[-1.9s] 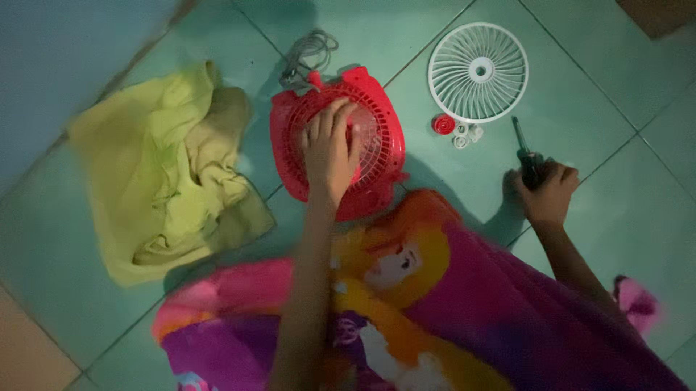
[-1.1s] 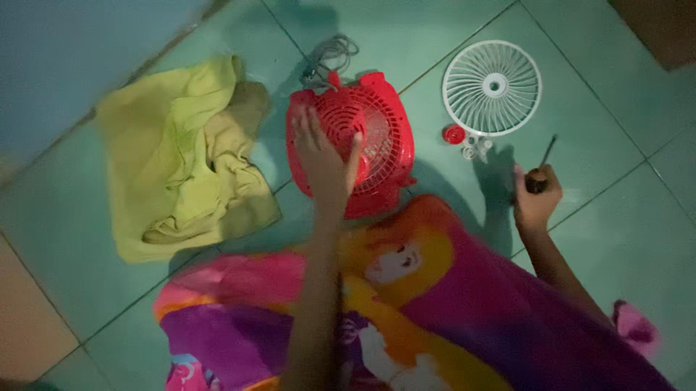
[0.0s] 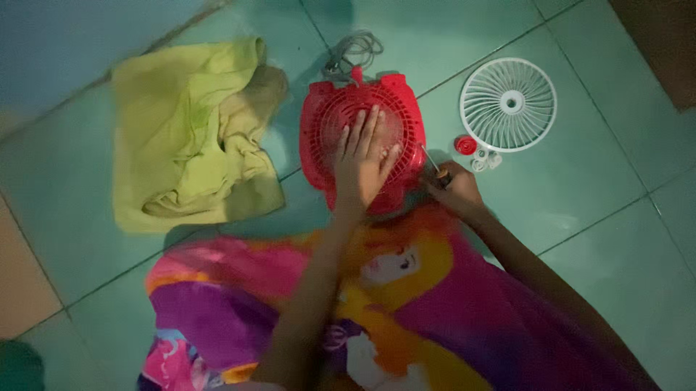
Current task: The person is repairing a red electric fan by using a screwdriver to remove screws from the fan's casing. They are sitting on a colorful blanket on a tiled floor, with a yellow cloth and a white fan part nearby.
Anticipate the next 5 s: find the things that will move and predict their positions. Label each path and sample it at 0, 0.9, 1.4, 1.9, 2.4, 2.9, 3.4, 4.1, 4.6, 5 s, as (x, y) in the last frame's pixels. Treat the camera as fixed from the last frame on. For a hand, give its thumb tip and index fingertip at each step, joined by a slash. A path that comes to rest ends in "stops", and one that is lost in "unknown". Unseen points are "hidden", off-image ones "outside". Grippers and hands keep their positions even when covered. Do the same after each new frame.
red electric fan: (362, 143) (366, 140) (340, 124) (316, 101) (303, 113) (350, 115) (353, 142) (358, 104) (364, 87) (368, 87)
black and orange screwdriver: (439, 171) (440, 162) (408, 164) (455, 111) (434, 95) (447, 88) (430, 97) (451, 79) (452, 67) (453, 69)
left hand: (395, 144)/(381, 112) (328, 182)/(320, 186) (308, 168)/(292, 160) (255, 114)/(229, 94) (272, 73)/(260, 40) (379, 26)/(370, 23) (286, 144)/(260, 110) (314, 90)/(301, 81) (324, 47)/(300, 24) (329, 41)/(305, 22)
right hand: (422, 183)/(437, 177) (432, 171)/(434, 175) (401, 174)/(399, 175) (437, 113)/(437, 112) (401, 117)/(416, 102) (411, 88)/(414, 74) (403, 91)/(403, 98) (417, 74)/(417, 68) (426, 57)/(431, 76) (431, 56)/(436, 84)

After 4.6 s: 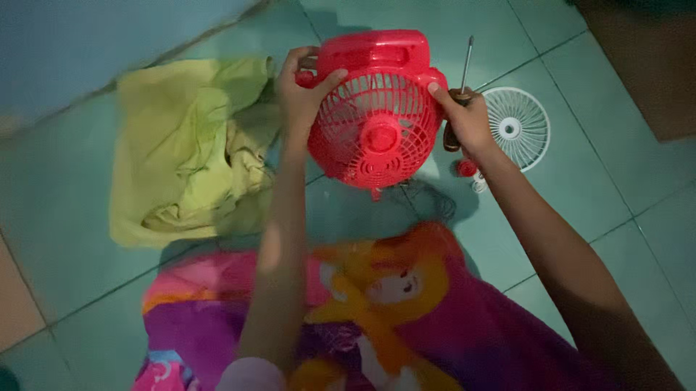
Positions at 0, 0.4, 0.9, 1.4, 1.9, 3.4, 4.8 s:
red electric fan: (375, 111) (378, 111) (382, 111) (386, 115) (386, 121) (377, 121) (371, 121)
black and orange screwdriver: (461, 98) (462, 100) (493, 75) (470, 99) (509, 99) (466, 74) (493, 103)
left hand: (342, 72)/(320, 50) (347, 67)/(324, 48) (347, 67)/(323, 52) (354, 69)/(332, 52) (356, 70)/(337, 55) (297, 69)/(319, 67) (303, 61)/(311, 72)
right hand: (436, 88)/(440, 105) (440, 87)/(443, 112) (481, 75)/(482, 79) (471, 109)/(479, 99) (514, 103)/(528, 90) (501, 77)/(502, 73) (499, 103)/(517, 93)

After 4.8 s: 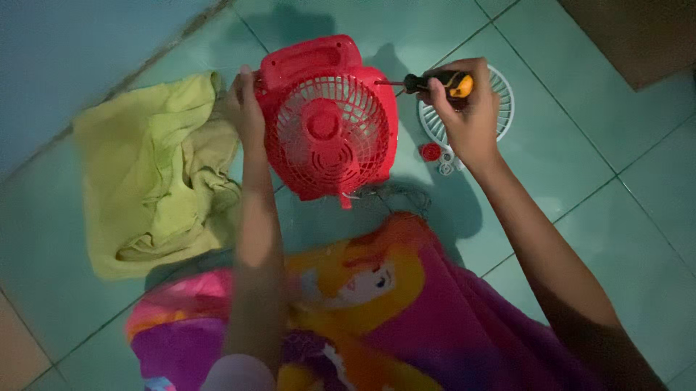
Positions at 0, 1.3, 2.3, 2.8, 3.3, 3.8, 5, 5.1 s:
red electric fan: (327, 119) (339, 147) (320, 167) (317, 178) (316, 175) (314, 175) (317, 180) (315, 183)
black and orange screwdriver: (426, 84) (368, 74) (365, 117) (358, 130) (359, 126) (358, 128) (348, 125) (352, 129)
left hand: (244, 71)/(258, 80) (275, 99)/(265, 97) (366, 158)/(344, 121) (371, 167)/(344, 123) (374, 136)/(354, 120) (372, 127)/(348, 118) (371, 136)/(348, 123) (374, 136)/(351, 124)
right hand: (431, 83)/(448, 70) (367, 91)/(372, 77) (361, 133)/(348, 109) (373, 146)/(355, 136) (361, 117)/(367, 101) (348, 115)/(370, 108) (363, 145)/(353, 131) (357, 135)/(357, 123)

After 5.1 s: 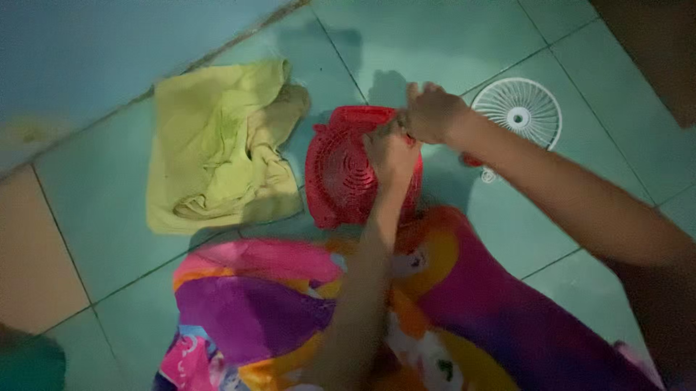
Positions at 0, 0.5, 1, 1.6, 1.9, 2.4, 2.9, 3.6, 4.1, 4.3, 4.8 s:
left hand: (424, 130)/(404, 117) (423, 129)/(405, 107) (419, 131)/(408, 119) (419, 134)/(405, 121) (418, 130)/(404, 124) (417, 129)/(414, 97) (417, 134)/(409, 115) (426, 130)/(409, 116) (430, 124)/(412, 111) (427, 126)/(414, 96) (415, 127)/(411, 107)
right hand: (408, 127)/(409, 117) (411, 128)/(419, 112) (423, 129)/(417, 107) (409, 131)/(405, 112) (400, 100)/(428, 112) (405, 120)/(412, 103) (415, 133)/(414, 114) (413, 123)/(419, 114) (417, 115)/(420, 112) (411, 115)/(423, 106) (408, 119)/(419, 106)

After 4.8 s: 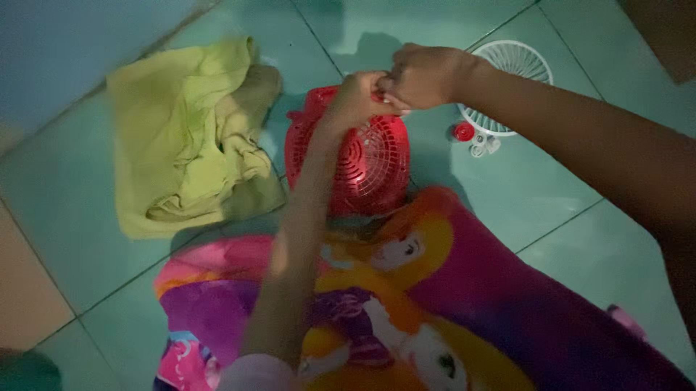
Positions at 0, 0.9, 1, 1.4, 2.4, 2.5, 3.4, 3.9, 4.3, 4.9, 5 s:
black and orange screwdriver: (388, 93) (394, 104) (394, 102) (391, 93) (396, 106) (390, 101) (400, 99) (390, 99) (396, 106) stops
left hand: (402, 111)/(395, 89) (407, 117)/(398, 85) (403, 114)/(396, 93) (417, 113)/(393, 97) (405, 122)/(403, 94) (405, 121)/(399, 104) (412, 115)/(408, 85) (414, 112)/(393, 95) (418, 104)/(394, 93) (404, 119)/(395, 98) (407, 120)/(400, 104)
right hand: (393, 102)/(404, 87) (400, 107)/(387, 94) (402, 110)/(390, 93) (413, 105)/(403, 104) (407, 111)/(405, 104) (413, 107)/(405, 104) (403, 109)/(396, 87) (424, 103)/(395, 99) (415, 105)/(410, 98) (402, 105)/(383, 101) (402, 107)/(376, 102)

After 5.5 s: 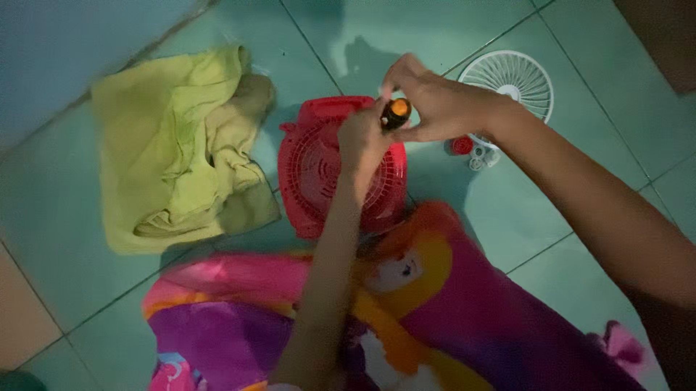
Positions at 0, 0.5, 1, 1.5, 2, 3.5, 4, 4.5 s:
left hand: (409, 122)/(388, 109) (409, 116)/(386, 109) (394, 136)/(380, 125) (403, 126)/(388, 107) (403, 126)/(385, 108) (415, 133)/(400, 96) (399, 137)/(386, 118) (419, 117)/(391, 111)
right hand: (392, 130)/(388, 96) (380, 104)/(417, 113) (402, 127)/(407, 118) (395, 138)/(389, 105) (387, 109)/(397, 96) (408, 124)/(398, 101) (402, 139)/(388, 110) (389, 113)/(421, 111)

